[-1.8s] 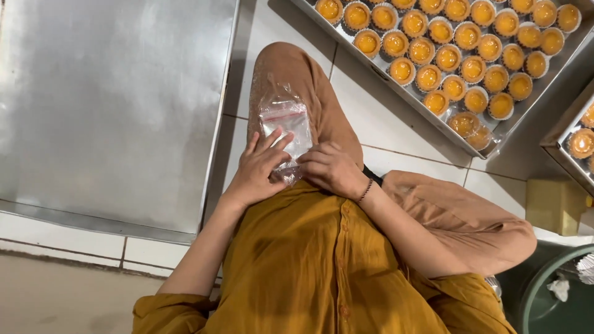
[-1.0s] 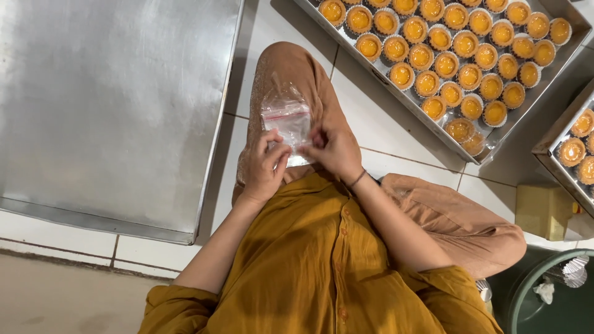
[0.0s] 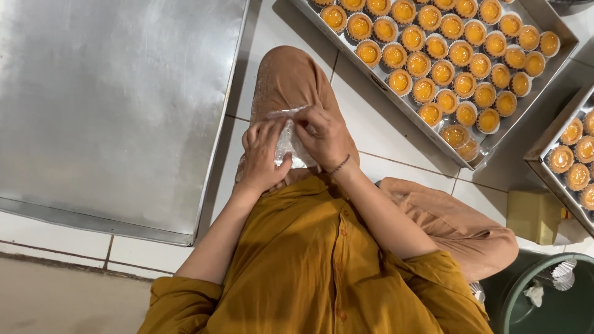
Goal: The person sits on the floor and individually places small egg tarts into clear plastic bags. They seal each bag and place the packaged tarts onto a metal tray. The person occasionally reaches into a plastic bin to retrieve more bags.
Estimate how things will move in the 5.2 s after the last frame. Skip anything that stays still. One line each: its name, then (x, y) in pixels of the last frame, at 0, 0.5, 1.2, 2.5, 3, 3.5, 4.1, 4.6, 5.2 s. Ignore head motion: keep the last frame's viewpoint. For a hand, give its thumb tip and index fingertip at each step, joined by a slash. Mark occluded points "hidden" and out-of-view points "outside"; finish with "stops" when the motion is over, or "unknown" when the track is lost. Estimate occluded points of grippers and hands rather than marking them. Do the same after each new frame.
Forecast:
large empty metal tray: (111, 104) (111, 104) (111, 104) (104, 82) (127, 44) (459, 35) outside outside outside
crinkled bundle of clear plastic bags: (291, 139) (290, 136) (291, 134) (305, 141) stops
left hand: (289, 153)/(285, 119) (286, 149)/(290, 121) (286, 139)/(294, 116) outside unknown
right hand: (295, 122)/(292, 121) (291, 139)/(291, 142) (292, 153)/(293, 148) (237, 126)/(248, 100) (247, 119)/(265, 78) (524, 156)/(535, 160) outside outside outside

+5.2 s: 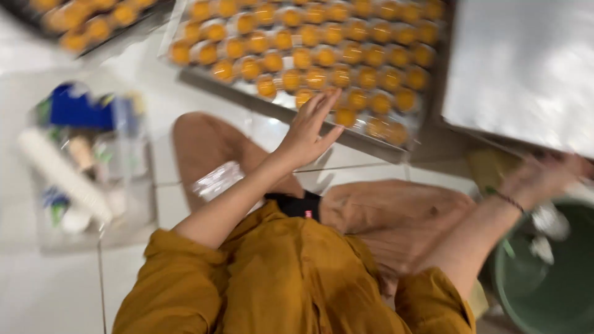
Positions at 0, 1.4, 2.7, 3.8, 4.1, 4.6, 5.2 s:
crinkled bundle of clear plastic bags: (218, 181) (150, 166) (126, 182) (143, 176) (145, 174) (130, 172) (138, 138)
stack of red-striped plastic bags: hidden (150, 233) (150, 233) (164, 228) (161, 230) stops
left hand: (341, 128)/(340, 94) (167, 248)/(164, 232) (133, 211)/(134, 212) (169, 229)/(152, 212) (160, 225)/(153, 221) (127, 238)/(127, 219) (136, 240)/(144, 228)
right hand: (573, 155)/(564, 171) (163, 161)/(145, 136) (123, 218)/(125, 208) (162, 180)/(133, 156) (168, 174)/(145, 153) (141, 159)/(139, 156) (150, 131)/(149, 123)

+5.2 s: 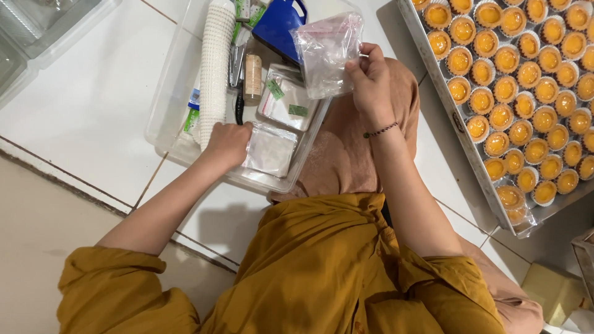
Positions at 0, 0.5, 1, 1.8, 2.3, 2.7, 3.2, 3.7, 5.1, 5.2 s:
crinkled bundle of clear plastic bags: (329, 56) (331, 63) (318, 67) (341, 62) (370, 52) (368, 55) (367, 55) (365, 58) (370, 53) (370, 53)
pack of plastic bags with green label: (286, 100) (286, 100) (286, 100) (286, 100) (297, 103) (297, 107) (295, 109) (294, 116) (290, 125) (293, 120)
left hand: (235, 141)/(248, 134) (246, 149)/(265, 145) (260, 158)/(270, 154) (263, 138)/(268, 140) (277, 128)/(297, 80) (291, 102)/(294, 92) (284, 122)/(295, 79) (285, 121)/(287, 102) (285, 137)/(287, 118) (289, 132)/(288, 112)
right hand: (351, 60)/(356, 51) (352, 67)/(358, 58) (343, 72)/(345, 64) (361, 69)/(369, 60) (386, 67)/(395, 61) (382, 69)/(390, 62) stops

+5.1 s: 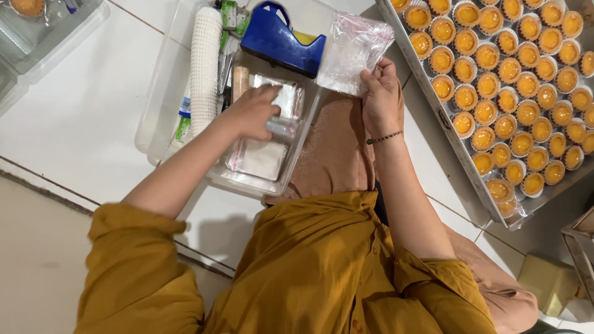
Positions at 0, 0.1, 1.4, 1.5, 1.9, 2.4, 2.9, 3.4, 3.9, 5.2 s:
crinkled bundle of clear plastic bags: (354, 56) (354, 56) (274, 95) (277, 99) hidden hidden hidden hidden hidden hidden
pack of plastic bags with green label: (276, 127) (278, 122) (273, 132) (270, 123) (272, 108) (274, 122) (276, 114) (277, 103) (277, 103) hidden
stack of red-striped plastic bags: (258, 158) (258, 158) (258, 158) (258, 158) (258, 158) (258, 158) (258, 158) (258, 158) (262, 159) (294, 101)
left hand: (275, 140)/(276, 122) (278, 135)/(277, 117) (265, 139)/(285, 122) (267, 135)/(277, 120) (275, 105)/(290, 80) (267, 143)/(287, 97) (263, 138)/(285, 98) (263, 144)/(272, 124) (252, 159)/(259, 135) (287, 107)/(298, 122)
right hand: (365, 73)/(373, 62) (365, 73)/(374, 63) (304, 86)/(287, 76) (302, 89)/(296, 91) (315, 89)/(299, 76) (286, 132)/(289, 87) (286, 130)/(289, 92) (288, 127)/(287, 95) (284, 139)/(282, 113) (342, 97)/(337, 86)

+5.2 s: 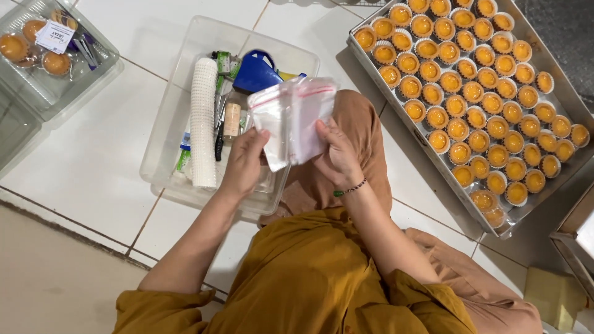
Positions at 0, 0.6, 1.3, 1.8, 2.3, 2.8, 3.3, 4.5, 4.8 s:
stack of red-striped plastic bags: (274, 122) (246, 112) (255, 174) (255, 178) (238, 157) (253, 170) stops
thin bunch of red-striped plastic bags: (311, 119) (345, 103) (336, 107) (330, 103) (188, 101) (310, 161) (337, 172) (340, 166) (343, 162)
left hand: (269, 129)/(280, 141) (254, 123)/(249, 120) (237, 176)/(244, 154) (247, 188)/(248, 168) (162, 101)/(169, 113) (297, 154)/(299, 160) (330, 160)/(336, 156) (339, 168)/(327, 169) (338, 170)/(341, 160)
right hand: (318, 119)/(314, 110) (348, 112)/(336, 110) (344, 110)/(335, 105) (336, 110)/(334, 106) (252, 153)/(245, 139) (320, 145)/(309, 140) (345, 157)/(344, 170) (344, 162)/(356, 155) (344, 160)/(349, 154)

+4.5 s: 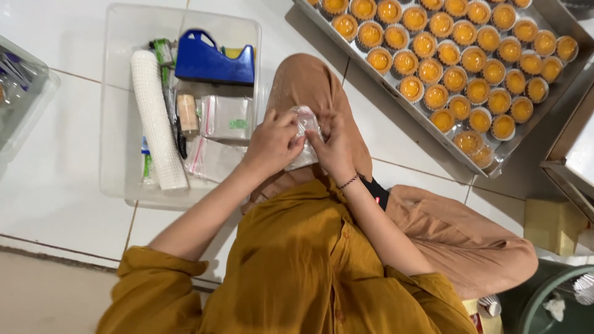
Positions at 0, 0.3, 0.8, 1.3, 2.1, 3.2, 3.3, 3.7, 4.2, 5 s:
pack of plastic bags with green label: (226, 117) (226, 117) (226, 117) (226, 117) (226, 117) (231, 118) (233, 117) (220, 130) stops
thin bunch of red-striped plastic bags: (303, 137) (302, 132) (305, 132) (306, 134) (310, 139) (300, 144) (302, 143) (301, 143) (306, 150) (311, 139)
left hand: (300, 140)/(288, 143) (301, 143)/(299, 132) (305, 142)/(289, 106) (306, 138)/(292, 107) (301, 128)/(298, 125) (241, 115)/(235, 98) (245, 108)/(237, 98) (277, 123)/(272, 103) (305, 145)/(290, 128) (299, 137)/(304, 117)
right hand: (308, 132)/(319, 122) (303, 130)/(307, 123) (312, 126)/(318, 128) (322, 132)/(317, 119) (311, 140)/(313, 139) (306, 141)/(298, 134) (307, 140)/(300, 134) (307, 138)/(310, 136) (316, 145)/(316, 144) (309, 133)/(315, 131)

